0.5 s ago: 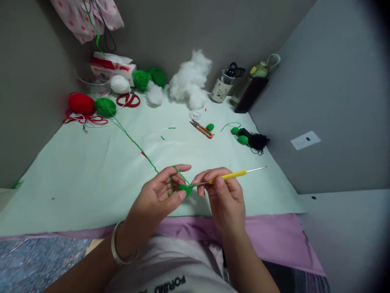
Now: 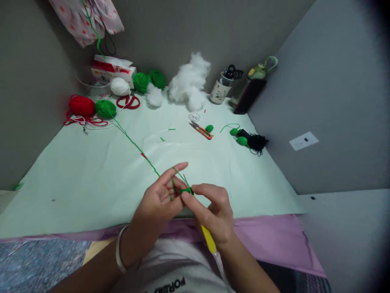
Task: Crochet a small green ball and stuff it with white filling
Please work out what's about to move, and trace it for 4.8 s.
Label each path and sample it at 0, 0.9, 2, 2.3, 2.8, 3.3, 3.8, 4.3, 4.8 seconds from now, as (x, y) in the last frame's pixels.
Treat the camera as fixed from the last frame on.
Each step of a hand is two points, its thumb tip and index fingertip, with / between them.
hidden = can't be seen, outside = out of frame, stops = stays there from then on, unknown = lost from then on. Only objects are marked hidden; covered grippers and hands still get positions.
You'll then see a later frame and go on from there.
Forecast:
yellow-handled crochet hook: (207, 235) (223, 188) (228, 182) (212, 226) (226, 199) (221, 188) (229, 182) (240, 195) (227, 210)
left hand: (191, 193)/(188, 165) (189, 189)/(191, 167) (185, 185)/(187, 170) (186, 188)/(184, 166) (192, 189)/(190, 170) (190, 187)/(190, 169) (185, 188)/(186, 171) (188, 181)/(188, 163) (188, 179)/(193, 170)
right hand: (189, 203)/(181, 199) (204, 185)/(193, 185) (212, 180)/(200, 184) (191, 200)/(180, 194) (199, 190)/(190, 183) (204, 183)/(195, 184) (212, 180)/(201, 184) (216, 187)/(206, 187) (200, 193)/(195, 184)

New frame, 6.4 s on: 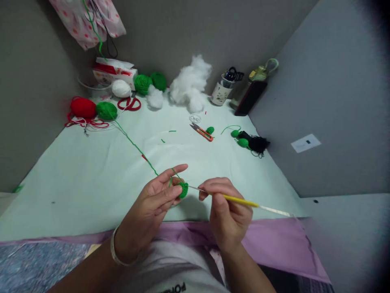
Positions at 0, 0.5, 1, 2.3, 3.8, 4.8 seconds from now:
yellow-handled crochet hook: (237, 200) (232, 207) (221, 180) (228, 182) (238, 213) (222, 220)
green crochet piece with yarn loop: (183, 190) (182, 190) (186, 193) (185, 194) (180, 182) (173, 192)
left hand: (186, 184)/(188, 167) (186, 182)/(191, 172) (186, 189)/(187, 176) (186, 187)/(188, 172) (185, 184)/(186, 174) (176, 183)/(178, 163)
right hand: (214, 191)/(203, 189) (203, 194)/(195, 185) (211, 178)/(201, 183) (216, 179)/(205, 185) (209, 196)/(198, 193) (193, 200)/(182, 192)

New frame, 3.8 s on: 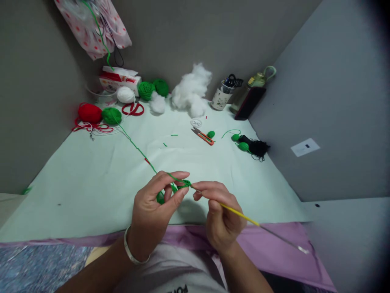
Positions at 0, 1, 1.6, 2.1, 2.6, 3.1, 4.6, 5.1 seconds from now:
yellow-handled crochet hook: (238, 213) (223, 220) (214, 214) (218, 192) (221, 181) (223, 228) (227, 202) (221, 181)
green crochet piece with yarn loop: (182, 184) (175, 193) (176, 193) (182, 192) (181, 194) (175, 190) (183, 199) (183, 191)
left hand: (187, 186)/(188, 177) (179, 184)/(180, 166) (182, 192)/(179, 170) (185, 188)/(186, 172) (182, 189)/(184, 174) (179, 191)/(187, 179) (198, 202)/(198, 179) (187, 191)/(187, 159)
right hand: (210, 198)/(199, 194) (195, 202)/(185, 193) (186, 199)/(177, 193) (199, 187)/(190, 187) (208, 180)/(201, 186) (193, 207)/(180, 204) (203, 196)/(195, 193) (208, 176)/(202, 179)

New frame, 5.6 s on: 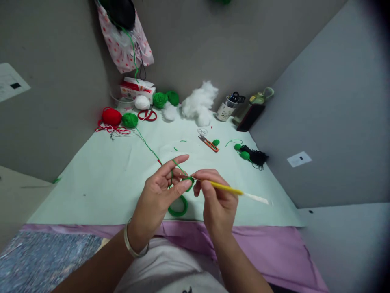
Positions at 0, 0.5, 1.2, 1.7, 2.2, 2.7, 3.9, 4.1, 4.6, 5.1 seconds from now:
yellow-handled crochet hook: (224, 187) (220, 199) (231, 180) (233, 177) (244, 192) (237, 186) (242, 191) (241, 197) (229, 216) (234, 200)
green crochet piece with yarn loop: (187, 184) (196, 187) (202, 189) (198, 187) (194, 187) (195, 190) (196, 189) (194, 188) (198, 193) (199, 189)
left hand: (192, 179)/(188, 157) (200, 178)/(196, 161) (205, 188)/(204, 170) (200, 186)/(202, 170) (196, 187)/(200, 173) (201, 193)/(201, 174) (198, 188)/(198, 172) (196, 189)/(197, 172) (202, 184)/(202, 171) (205, 188)/(200, 169)
right hand: (200, 181)/(193, 177) (203, 182)/(199, 175) (221, 176)/(214, 178) (224, 175)/(215, 181) (224, 188)/(214, 189) (221, 183)/(213, 185) (224, 187)/(214, 189) (220, 192)/(212, 190) (205, 200)/(203, 191) (210, 192)/(206, 185)

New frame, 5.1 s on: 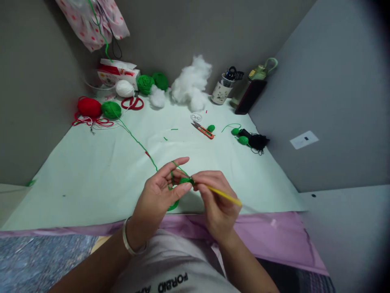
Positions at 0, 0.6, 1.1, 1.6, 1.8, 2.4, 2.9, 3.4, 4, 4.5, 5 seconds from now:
yellow-handled crochet hook: (224, 195) (224, 175) (230, 177) (233, 186) (226, 184) (216, 197) (220, 182) (228, 184) (222, 168) (225, 178) (230, 191)
left hand: (192, 181)/(187, 159) (187, 180)/(192, 167) (186, 181)/(190, 168) (186, 177)/(186, 160) (188, 181)/(187, 160) (188, 181)/(186, 162) (187, 180)/(192, 165) (182, 181)/(186, 168) (183, 178)/(186, 166) (186, 183)/(189, 169) (183, 183)/(185, 168)
right hand: (197, 185)/(191, 179) (207, 173)/(197, 175) (212, 176)/(201, 180) (211, 180)/(201, 180) (204, 181)/(194, 181) (192, 187)/(184, 183) (201, 176)/(195, 176) (206, 180)/(196, 181) (210, 168)/(203, 176) (208, 178)/(198, 180) (207, 188)/(197, 187)

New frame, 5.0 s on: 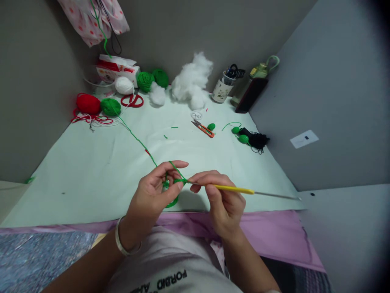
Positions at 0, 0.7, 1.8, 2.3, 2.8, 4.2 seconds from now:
yellow-handled crochet hook: (232, 189) (235, 198) (231, 169) (233, 182) (242, 187) (230, 177)
left hand: (184, 181)/(186, 166) (182, 179)/(181, 161) (186, 179)/(188, 163) (185, 180)/(186, 165) (187, 174)/(188, 158) (183, 184)/(186, 167)
right hand: (208, 186)/(198, 185) (207, 191)/(196, 187) (215, 168)/(206, 174) (210, 179)/(199, 181) (216, 179)/(204, 181) (210, 176)/(200, 182)

